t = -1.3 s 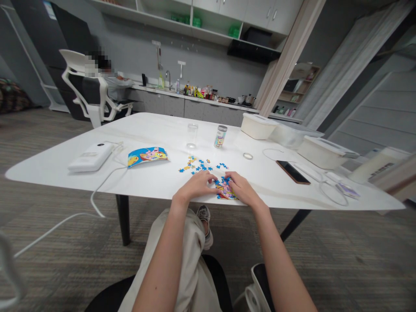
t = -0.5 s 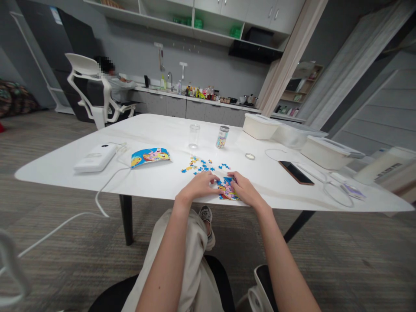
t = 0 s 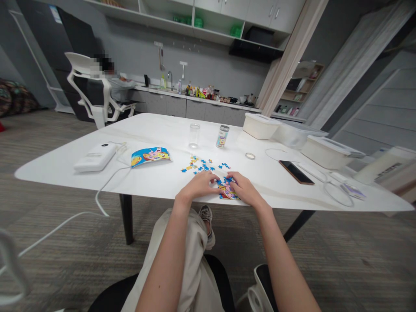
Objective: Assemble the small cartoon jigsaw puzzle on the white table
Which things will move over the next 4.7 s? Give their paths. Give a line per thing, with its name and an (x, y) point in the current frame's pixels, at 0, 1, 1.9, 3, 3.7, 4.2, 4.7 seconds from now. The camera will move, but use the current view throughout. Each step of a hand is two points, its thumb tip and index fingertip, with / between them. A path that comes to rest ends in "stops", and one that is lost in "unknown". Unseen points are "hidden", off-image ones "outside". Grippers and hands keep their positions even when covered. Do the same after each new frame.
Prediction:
left hand: (224, 192)/(220, 184) (223, 192)/(219, 182) (222, 190)/(219, 181) (222, 192)/(220, 182) (220, 187)/(219, 181) (180, 173)/(182, 171) (184, 176)/(185, 175)
right hand: (232, 183)/(225, 177) (233, 169)/(233, 168) (223, 166)/(224, 166) (220, 171)/(220, 169) (223, 169)/(221, 169) (235, 167)/(229, 164) (233, 168)/(229, 166)

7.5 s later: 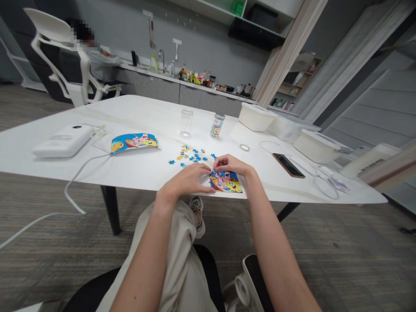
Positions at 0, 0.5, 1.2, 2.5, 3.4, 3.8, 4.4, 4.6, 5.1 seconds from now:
blue jigsaw piece: hidden hidden hidden (215, 159) (217, 157) (216, 160) (215, 159) (217, 158) (213, 169)
right hand: (215, 172)/(214, 171) (215, 173)/(214, 172) (214, 174)/(215, 170) (217, 160)/(216, 161) (219, 157)/(216, 159) (219, 156)/(217, 159) (220, 156)/(217, 158) (221, 156)/(217, 157) (217, 166)/(211, 167)

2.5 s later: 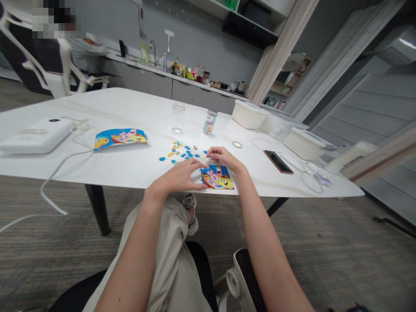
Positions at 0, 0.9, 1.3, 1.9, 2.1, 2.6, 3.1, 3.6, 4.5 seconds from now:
blue jigsaw piece: (207, 156) (210, 154) (209, 157) (208, 156) (210, 156) (205, 166) stops
left hand: (206, 187)/(208, 171) (207, 192)/(209, 175) (208, 192)/(209, 178) (206, 191)/(207, 178) (205, 191)/(206, 179) stops
right hand: (209, 157)/(208, 158) (212, 154)/(209, 157) (212, 153)/(209, 156) (213, 153)/(209, 155) (213, 153)/(210, 155) (210, 164)/(204, 164) (210, 165)/(205, 167) stops

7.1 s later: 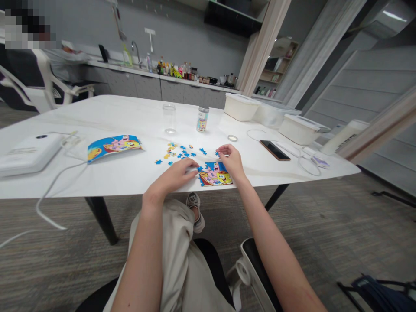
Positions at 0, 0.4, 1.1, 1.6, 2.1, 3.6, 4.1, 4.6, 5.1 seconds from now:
blue jigsaw piece: (159, 162) (159, 162) (159, 162) (159, 162) (159, 162) (159, 162) (159, 162) (170, 164) hidden
left hand: (197, 171)/(198, 170) (196, 172)/(199, 170) (196, 173)/(199, 170) (198, 175)/(200, 172) (198, 176)/(200, 172) (199, 175)/(199, 172) (149, 161)/(151, 158) (171, 167)/(172, 159) (175, 170)/(175, 162)

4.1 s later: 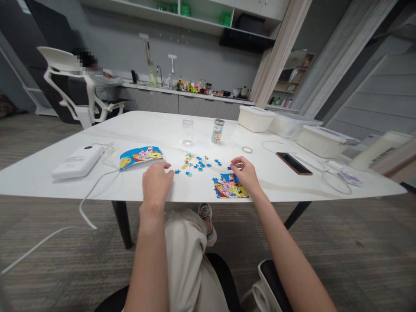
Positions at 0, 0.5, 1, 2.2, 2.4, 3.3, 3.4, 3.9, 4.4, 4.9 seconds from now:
blue jigsaw piece: (177, 172) (188, 173) hidden hidden hidden hidden hidden hidden hidden hidden
left hand: (170, 170)/(172, 167) (188, 177)/(189, 169) (192, 179)/(192, 172) (222, 184)/(226, 183) stops

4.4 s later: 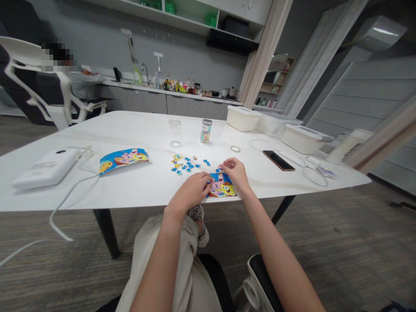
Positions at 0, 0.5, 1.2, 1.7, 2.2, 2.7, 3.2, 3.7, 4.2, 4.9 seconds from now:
left hand: (211, 184)/(215, 182) (211, 184)/(215, 182) (211, 184)/(214, 182) (206, 178)/(212, 178) (202, 179)/(209, 179) (202, 180)/(210, 181) (208, 183)/(214, 179) (211, 178)/(212, 178) stops
right hand: (221, 166)/(225, 164) (223, 166)/(224, 164) (228, 165)/(225, 163) (230, 166)/(223, 166) (218, 181)/(215, 179) (217, 180)/(214, 180) (218, 177)/(214, 180) (224, 176)/(215, 177) (218, 180)/(215, 177) (218, 178)/(214, 178)

